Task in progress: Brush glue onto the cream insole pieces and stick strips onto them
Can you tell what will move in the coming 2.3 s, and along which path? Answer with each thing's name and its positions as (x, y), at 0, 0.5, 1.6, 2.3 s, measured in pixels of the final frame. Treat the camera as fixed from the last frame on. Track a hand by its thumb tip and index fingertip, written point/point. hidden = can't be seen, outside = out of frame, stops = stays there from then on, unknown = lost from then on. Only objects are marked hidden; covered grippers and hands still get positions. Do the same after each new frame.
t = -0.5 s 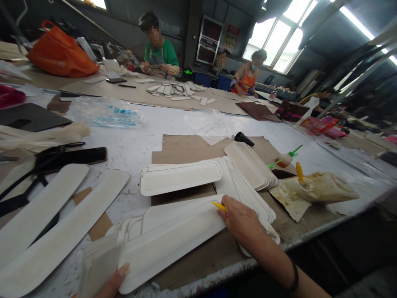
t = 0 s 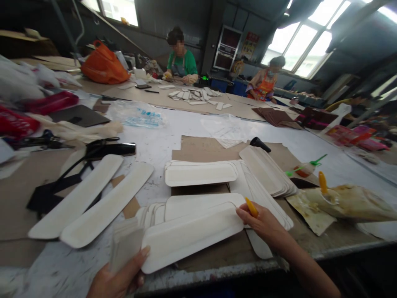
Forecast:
yellow-handled glue brush: (254, 213) (260, 239) (255, 190) (245, 199)
bundle of thin strips: hidden (120, 258) (155, 228) (138, 235)
cream insole piece: (192, 236) (200, 242) (201, 173) (201, 173)
cream insole piece: (202, 204) (202, 204) (202, 204) (197, 220)
thin translucent strip: (192, 234) (199, 242) hidden hidden
right hand: (238, 207)/(241, 216) (244, 221)/(244, 225) (247, 185)/(250, 195) (237, 195)/(241, 201)

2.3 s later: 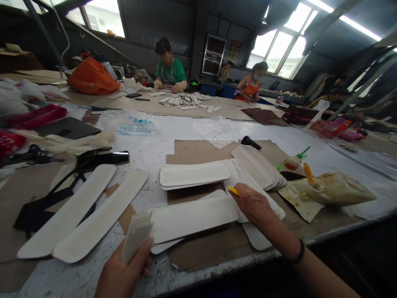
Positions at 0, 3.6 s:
yellow-handled glue brush: (239, 195) (264, 203)
right hand: (231, 191)/(235, 197) (254, 203)/(254, 200)

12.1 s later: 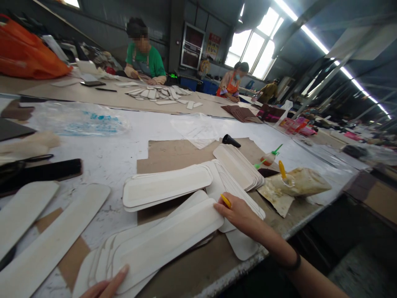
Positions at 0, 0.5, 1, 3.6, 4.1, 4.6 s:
yellow-handled glue brush: (228, 204) (239, 228) (234, 242) (236, 242) (222, 185) (233, 186)
bundle of thin strips: hidden outside outside hidden (87, 224) (76, 278)
cream insole piece: (169, 240) (171, 241) (156, 266) (160, 250) (171, 183) (173, 184)
thin translucent strip: (169, 238) (175, 237) (159, 261) (161, 245) (172, 182) hidden
right hand: (215, 204)/(221, 210) (216, 211)/(228, 214) (209, 229)/(216, 238) (218, 211)/(220, 220) (207, 167)/(209, 174) (221, 163)/(217, 174)

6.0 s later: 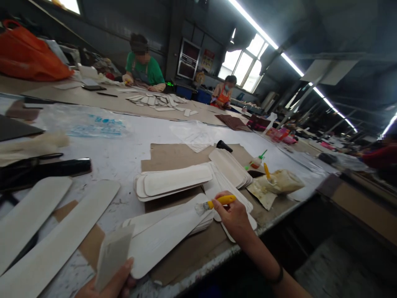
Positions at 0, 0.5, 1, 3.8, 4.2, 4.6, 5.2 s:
yellow-handled glue brush: (217, 202) (209, 212) (207, 226) (226, 210) (203, 213) (163, 220) (150, 219)
bundle of thin strips: hidden hidden (113, 257) hidden (108, 243) (110, 237) (108, 238)
cream insole piece: hidden hidden (170, 235) (172, 228) (167, 224) (166, 223) (166, 220)
thin translucent strip: hidden hidden hidden (207, 254) (190, 249) (164, 246) (171, 236)
right hand: (214, 199)/(214, 202) (206, 213)/(201, 215) (201, 227)/(194, 225) (207, 208)/(211, 208) (179, 230)/(182, 243) (156, 230)/(162, 234) (147, 232)/(155, 231)

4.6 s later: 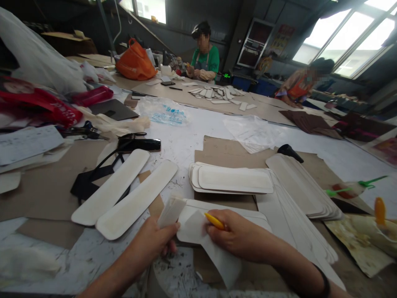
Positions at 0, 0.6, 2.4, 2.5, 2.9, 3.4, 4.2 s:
yellow-handled glue brush: (217, 223) (201, 212) (271, 229) (279, 229) (298, 246) (298, 224) (297, 193)
bundle of thin strips: (170, 214) (168, 213) hidden (170, 216) (168, 219) (159, 242) (189, 168)
cream insole piece: (220, 227) (221, 225) (216, 233) (226, 233) (228, 238) (241, 260) (242, 174)
thin translucent strip: (217, 252) (220, 241) (215, 230) (221, 231) (224, 235) (237, 250) (240, 173)
right hand: (209, 230)/(216, 238) (197, 224)/(205, 227) (268, 229)/(269, 230) (275, 226)/(277, 230) (275, 227)/(278, 241) unknown

